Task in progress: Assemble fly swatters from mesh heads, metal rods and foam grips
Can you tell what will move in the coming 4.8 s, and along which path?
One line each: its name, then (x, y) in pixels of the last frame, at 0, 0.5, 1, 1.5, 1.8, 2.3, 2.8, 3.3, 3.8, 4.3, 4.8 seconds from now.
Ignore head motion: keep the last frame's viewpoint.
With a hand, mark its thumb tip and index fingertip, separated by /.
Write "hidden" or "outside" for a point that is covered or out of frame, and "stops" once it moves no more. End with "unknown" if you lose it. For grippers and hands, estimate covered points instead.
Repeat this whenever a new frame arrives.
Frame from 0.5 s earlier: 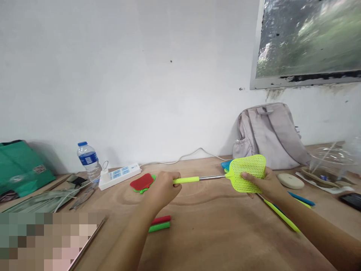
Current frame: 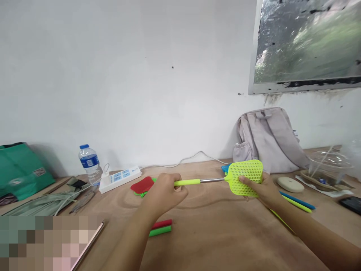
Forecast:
neon yellow fly swatter: (223, 179) (222, 162) (254, 194) (254, 198) stops
red mesh swatter head: (142, 185) (142, 185) (142, 185) (142, 185) (139, 186) (140, 193) hidden (166, 225) (168, 224) (168, 224) (171, 222)
telescopic metal rod: (173, 190) (173, 190) (173, 190) (173, 190) (173, 190) (178, 189) (218, 186) (219, 219) (214, 219) (214, 218) (216, 224)
left hand: (180, 189)/(175, 192) (215, 196)/(217, 206) (208, 237)/(210, 235) (144, 196)/(146, 193) (146, 198)/(150, 182) (153, 195)/(156, 194) (145, 166)/(149, 176) (186, 240)/(187, 225) (188, 246)/(187, 230) (190, 245)/(188, 229) (191, 252)/(191, 235)
right hand: (240, 181)/(241, 177) (227, 186)/(221, 186) (264, 206)/(261, 204) (206, 243)/(202, 241) (180, 203)/(171, 202) (185, 201)/(181, 198) (230, 198)/(223, 195) (233, 224)/(225, 220) (229, 225)/(225, 226) stops

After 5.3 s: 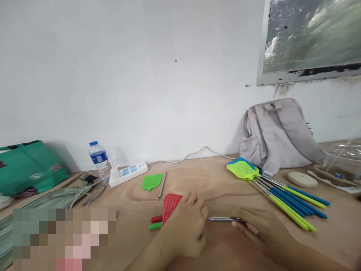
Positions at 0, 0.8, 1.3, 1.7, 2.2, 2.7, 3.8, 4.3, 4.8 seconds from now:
red mesh swatter head: (176, 209) (206, 178) (246, 176) (288, 199) (295, 220) (312, 226) (263, 223) (228, 199) (270, 209)
telescopic metal rod: (227, 220) (238, 235) (234, 223) (231, 212) (225, 215) (232, 227) (215, 239) (196, 224) (223, 231)
red foam grip: (157, 219) (157, 219) (157, 219) (166, 231) (187, 263) outside outside hidden hidden
left hand: (205, 241)/(204, 224) (180, 219)/(193, 208) (166, 215)/(169, 218) (164, 210)/(165, 214) (180, 220)/(185, 220) (194, 233)/(198, 226) (199, 251)/(207, 234) (190, 235)/(193, 238) (207, 241)/(207, 246)
right hand: (236, 222)/(232, 226) (227, 217)/(224, 224) (233, 211)/(236, 211) (247, 197)/(243, 207) (244, 206)/(240, 213) (249, 215)/(244, 224) (211, 221)/(210, 246) (237, 237)/(229, 220) (254, 212)/(249, 206)

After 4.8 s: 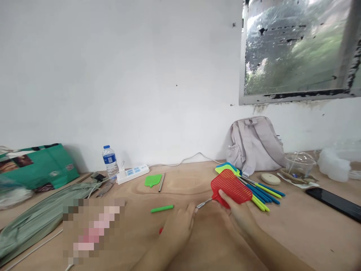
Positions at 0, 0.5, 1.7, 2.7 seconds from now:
red mesh swatter head: (231, 188) (258, 177) (280, 174) (284, 178)
telescopic metal rod: (203, 204) (199, 194) (195, 198) (187, 200)
red foam grip: (176, 221) hidden (125, 217) (109, 216)
right hand: (221, 191)/(221, 189) (245, 178)/(249, 175) (242, 167)/(254, 178) (246, 173)/(259, 180)

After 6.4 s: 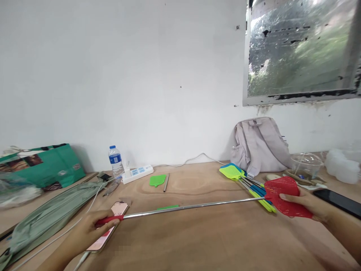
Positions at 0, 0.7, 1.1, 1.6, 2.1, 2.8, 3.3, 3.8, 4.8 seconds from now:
red mesh swatter head: (287, 197) (276, 195) (250, 196) (243, 196) (207, 162) (198, 160) (235, 172) (233, 173) (229, 175)
telescopic metal rod: (193, 207) (199, 205) (206, 202) (211, 198) (189, 181) (205, 186) (252, 182) (250, 183) (246, 185)
red foam grip: (109, 220) (134, 215) (176, 207) (191, 201) (178, 193) (211, 210) (265, 190) hidden hidden
green foam grip: (168, 208) (168, 208) (168, 208) (168, 208) (168, 208) (168, 208) (168, 208) (168, 208) (178, 203)
left hand: (118, 220)/(110, 230) (142, 214)/(132, 225) (181, 206)/(170, 219) (196, 201)/(187, 211) (181, 192)/(180, 202) (208, 220)/(212, 216) (169, 198)/(173, 197) (171, 200)/(173, 202) (171, 204)/(174, 204)
right hand: (276, 195)/(274, 188) (267, 193)/(263, 185) (244, 196)/(240, 191) (236, 194)/(232, 189) (238, 183)/(234, 189) (205, 201)/(208, 207) (257, 189)/(256, 189) unknown

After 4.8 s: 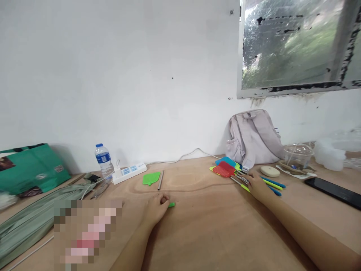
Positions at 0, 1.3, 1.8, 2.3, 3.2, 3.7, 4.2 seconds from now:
red mesh swatter head: (225, 169) (231, 166) stops
telescopic metal rod: (160, 180) (160, 180) (160, 180) (160, 177) (209, 169) (212, 167) (216, 170)
green foam grip: (170, 205) (168, 206) (173, 173) (143, 157) (186, 149) (191, 156) (190, 155)
left hand: (165, 203)/(169, 202) (170, 210)/(176, 207) (183, 201)/(186, 199) (146, 185)/(144, 189) (192, 186)/(189, 183) (199, 190)/(202, 188) (198, 189)/(201, 186)
right hand: (249, 181)/(240, 175) (254, 179)/(247, 178) (200, 207)/(194, 198) (158, 192)/(154, 188) (200, 173)/(203, 174) (208, 162)/(204, 177) (211, 166)/(209, 176)

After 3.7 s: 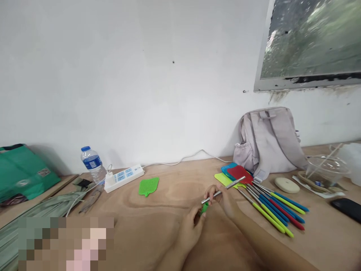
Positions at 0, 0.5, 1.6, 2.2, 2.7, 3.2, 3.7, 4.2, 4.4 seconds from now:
telescopic metal rod: (223, 190) (226, 188) hidden (221, 204) (218, 204) (209, 191) (207, 189) (204, 209) (202, 206)
green foam grip: (204, 209) (202, 209) (200, 212) (212, 217) (212, 215) (200, 215) (210, 211) (220, 212) (217, 210)
green mesh swatter head: (148, 186) (148, 186) (148, 186) (148, 186) (148, 186) (148, 186) (151, 186) (179, 200) (179, 200)
left hand: (205, 214)/(208, 209) (204, 213)/(207, 206) (201, 212)/(205, 212) (209, 222)/(209, 221) (209, 221)/(210, 216) (202, 219)/(199, 204) (151, 197)/(154, 189) (174, 206)/(174, 192) (177, 207)/(174, 193)

